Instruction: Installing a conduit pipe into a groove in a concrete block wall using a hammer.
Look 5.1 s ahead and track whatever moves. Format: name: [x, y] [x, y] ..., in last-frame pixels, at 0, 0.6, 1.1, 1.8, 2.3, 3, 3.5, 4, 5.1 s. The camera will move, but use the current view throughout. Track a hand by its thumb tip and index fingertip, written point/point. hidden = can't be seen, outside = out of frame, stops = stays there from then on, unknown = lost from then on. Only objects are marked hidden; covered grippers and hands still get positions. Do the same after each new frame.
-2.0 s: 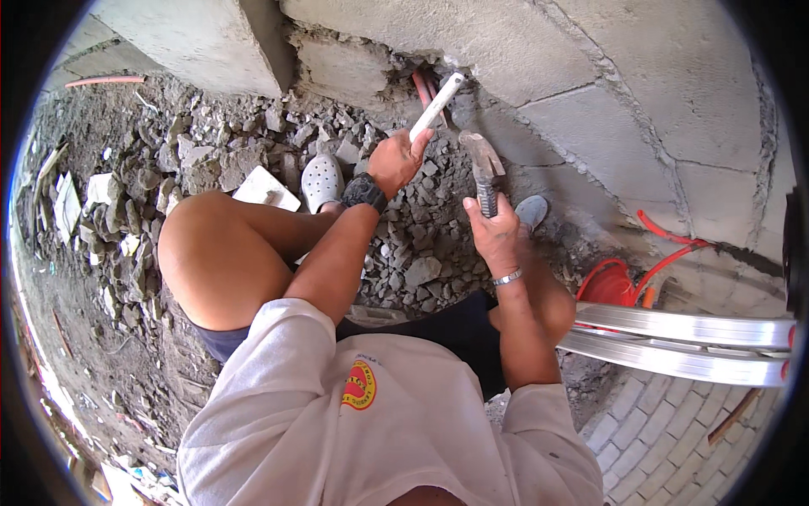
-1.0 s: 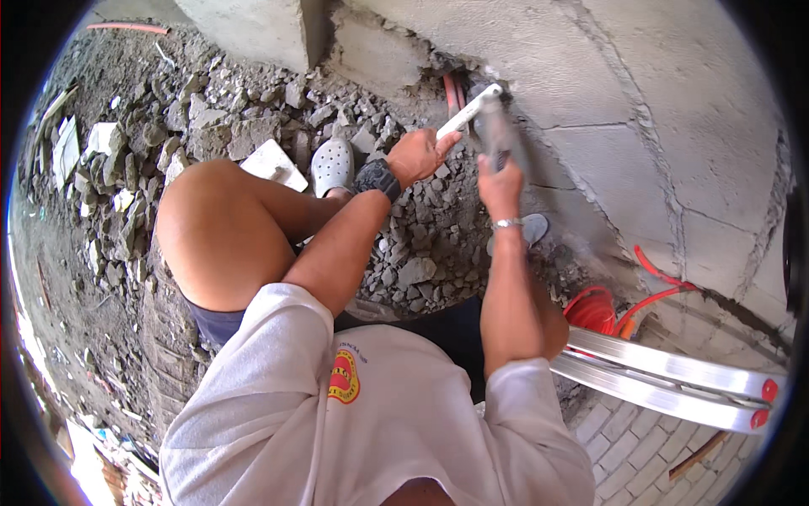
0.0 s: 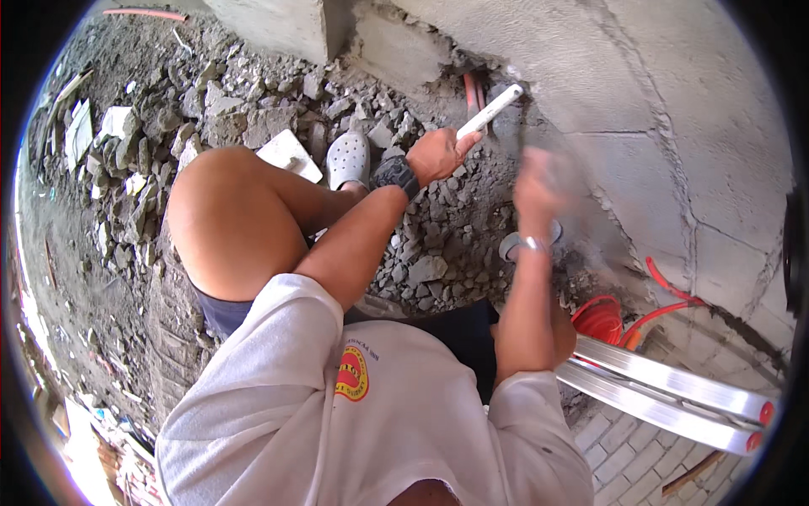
claw hammer: [556, 171] [515, 141] [561, 163] [517, 135] [509, 144] [520, 137] [515, 150] [517, 145] [526, 141]
right hand: [525, 159]/[533, 163] [508, 160]/[519, 164] [533, 166]/[539, 172] [502, 158]/[518, 164] [497, 152]/[510, 158] [509, 169]/[525, 174] [504, 151]/[516, 160] [515, 153]/[524, 158] [521, 163]/[535, 165]

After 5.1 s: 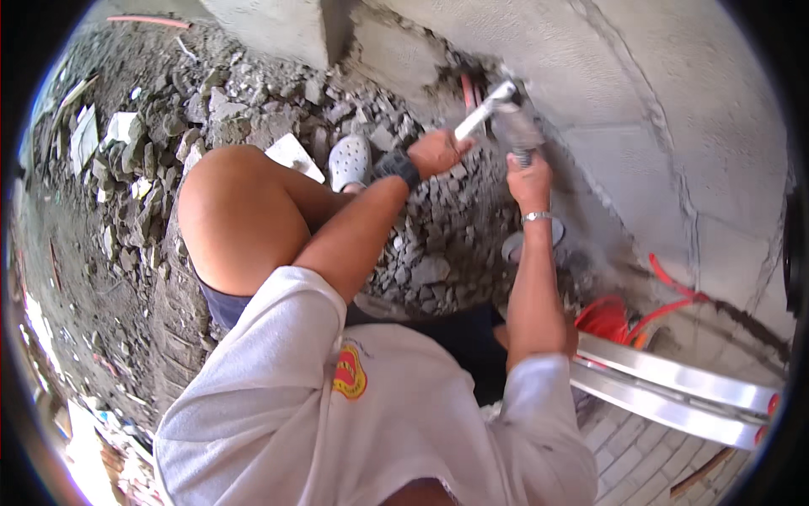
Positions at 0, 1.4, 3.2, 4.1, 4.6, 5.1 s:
white pipe with a nail through its end: [478, 116] [433, 79] [418, 80] [451, 90] [448, 109] [441, 110]
claw hammer: [520, 139] [593, 240] [489, 113] [548, 247] [514, 154] [599, 256]
left hand: [468, 142]/[442, 153] [433, 94]/[407, 86] [405, 64]/[379, 50] [449, 100]/[427, 84] [451, 122]/[426, 125] [446, 122]/[426, 128]
right hand: [516, 161]/[530, 163] [574, 250]/[574, 258] [482, 128]/[483, 130] [542, 259]/[517, 250] [486, 151]/[484, 157] [575, 250]/[574, 249]

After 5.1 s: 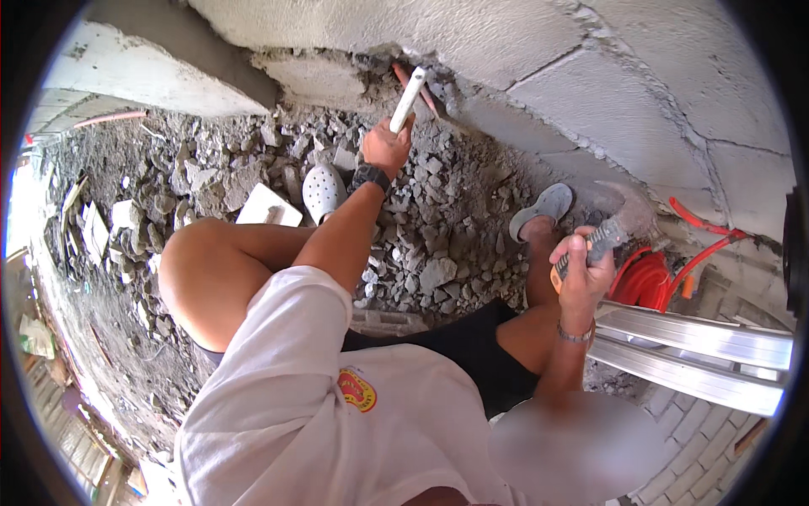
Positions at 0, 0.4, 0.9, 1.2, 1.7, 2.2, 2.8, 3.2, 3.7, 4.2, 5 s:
white pipe with a nail through its end: [403, 108] [410, 116] [400, 118] [384, 113] [395, 118] [394, 114] [410, 222] [389, 243] [388, 289] [417, 271] [464, 278]
claw hammer: [604, 237] [574, 212] [590, 210] [588, 211] [589, 213] [580, 214] [572, 195] [559, 207] [568, 240] [538, 240] [534, 238]
left hand: [411, 119]/[395, 131] [423, 136]/[408, 147] [417, 130]/[401, 144] [396, 126]/[380, 137] [416, 132]/[402, 147] [425, 106]/[404, 116] [421, 147]/[413, 172] [390, 162]/[414, 197] [414, 273]/[402, 281] [432, 281]/[436, 255] [480, 305]/[482, 228]
right hand: [573, 235]/[572, 233] [541, 213]/[542, 219] [571, 206]/[559, 213] [571, 204]/[559, 211] [572, 207]/[559, 216] [564, 211]/[549, 218] [555, 194]/[540, 202] [542, 209]/[535, 217] [548, 235]/[541, 242] [527, 256]/[506, 245] [505, 259]/[509, 251]

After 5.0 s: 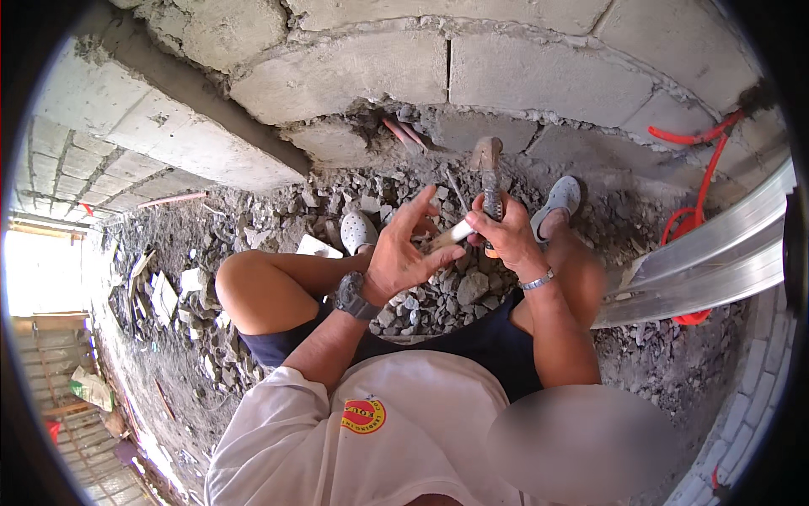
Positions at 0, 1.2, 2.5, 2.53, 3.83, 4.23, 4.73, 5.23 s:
white pipe with a nail through its end: [444, 240] [439, 219] [404, 148] [404, 148] [413, 142] stops
claw hammer: [490, 190] [514, 176] [483, 145] [483, 145] [451, 158] [445, 153] [446, 162] [453, 157]
left hand: [459, 255]/[434, 189] [436, 241]/[425, 224] [403, 164]/[389, 171] [403, 164]/[389, 171] [415, 156]/[400, 166] stops
right hand: [470, 213]/[477, 210] [494, 185]/[492, 190] [455, 154]/[460, 166] [455, 155]/[459, 167] [436, 164]/[438, 176] [438, 170]/[441, 183] [433, 164]/[436, 179] [438, 171]/[442, 187]

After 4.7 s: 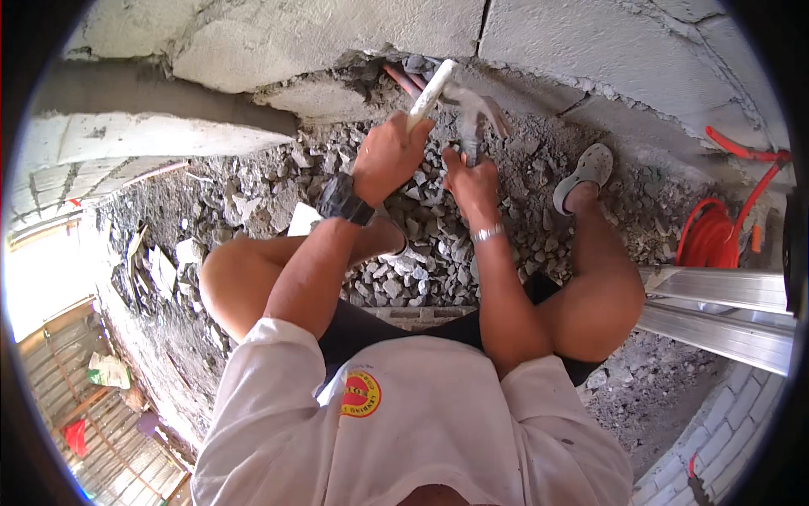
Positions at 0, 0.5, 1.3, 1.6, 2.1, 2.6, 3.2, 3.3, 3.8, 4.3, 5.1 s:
white pipe with a nail through its end: [425, 101] [422, 98] [411, 119] [414, 110] [407, 109] [414, 88] [415, 112] [401, 88] [402, 86] [407, 78] [414, 115]
claw hammer: [470, 132] [478, 124] [573, 108] [551, 109] [460, 142] [406, 134] [435, 97] [336, 130] [241, 197] [207, 230] [523, 114]
left hand: [426, 126]/[405, 134] [428, 122]/[407, 129] [417, 145]/[396, 151] [420, 127]/[406, 140] [412, 118]/[415, 142] [416, 116]/[419, 144] [423, 115]/[425, 141] [412, 118]/[419, 143] [413, 121]/[418, 139] [415, 125]/[420, 139] [436, 126]/[424, 142]
right hand: [453, 134]/[456, 153] [459, 141]/[462, 161] [525, 103]/[521, 132] [509, 119]/[509, 144] [437, 167]/[458, 163] [424, 143]/[431, 128] [448, 120]/[463, 110] [379, 147]/[379, 129] [313, 181]/[301, 167] [293, 188]/[274, 175] [510, 141]/[537, 152]

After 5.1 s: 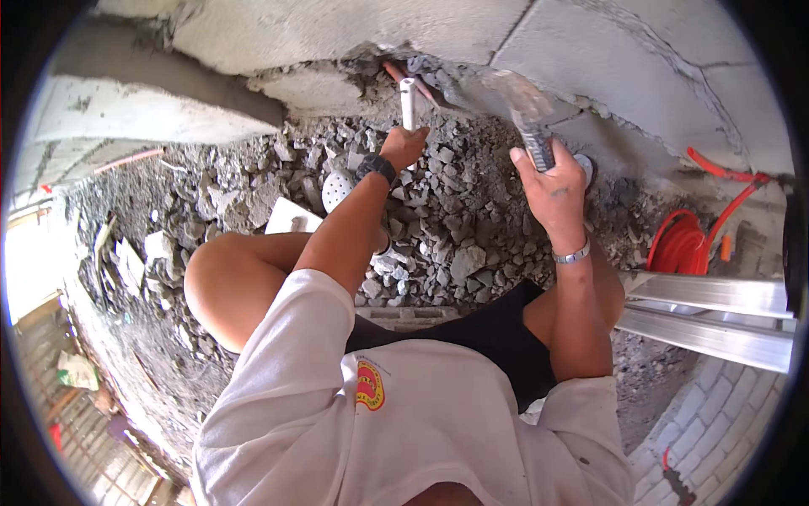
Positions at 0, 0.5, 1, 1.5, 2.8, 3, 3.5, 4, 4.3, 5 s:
white pipe with a nail through its end: [408, 116] [403, 120] [392, 150] [397, 113] [404, 101] [411, 120] [402, 120] [388, 103] [389, 93] [395, 92]
claw hammer: [531, 126] [541, 114] [534, 112] [534, 117] [435, 178] [447, 131] [430, 113] [426, 83] [429, 40] [432, 59]
left hand: [430, 128]/[416, 143] [430, 122]/[427, 144] [426, 152]/[418, 176] [404, 118]/[398, 153] [396, 139]/[394, 143] [423, 132]/[406, 145] [410, 126]/[406, 144] [407, 101]/[398, 144] [403, 96]/[394, 138] [405, 96]/[394, 136]
right hand: [517, 150]/[539, 162] [533, 142]/[550, 153] [535, 148]/[551, 159] [522, 147]/[543, 157] [437, 152]/[451, 145] [460, 151]/[471, 149] [436, 134]/[456, 130] [449, 105]/[472, 102] [414, 72]/[439, 61] [437, 83]/[465, 76]

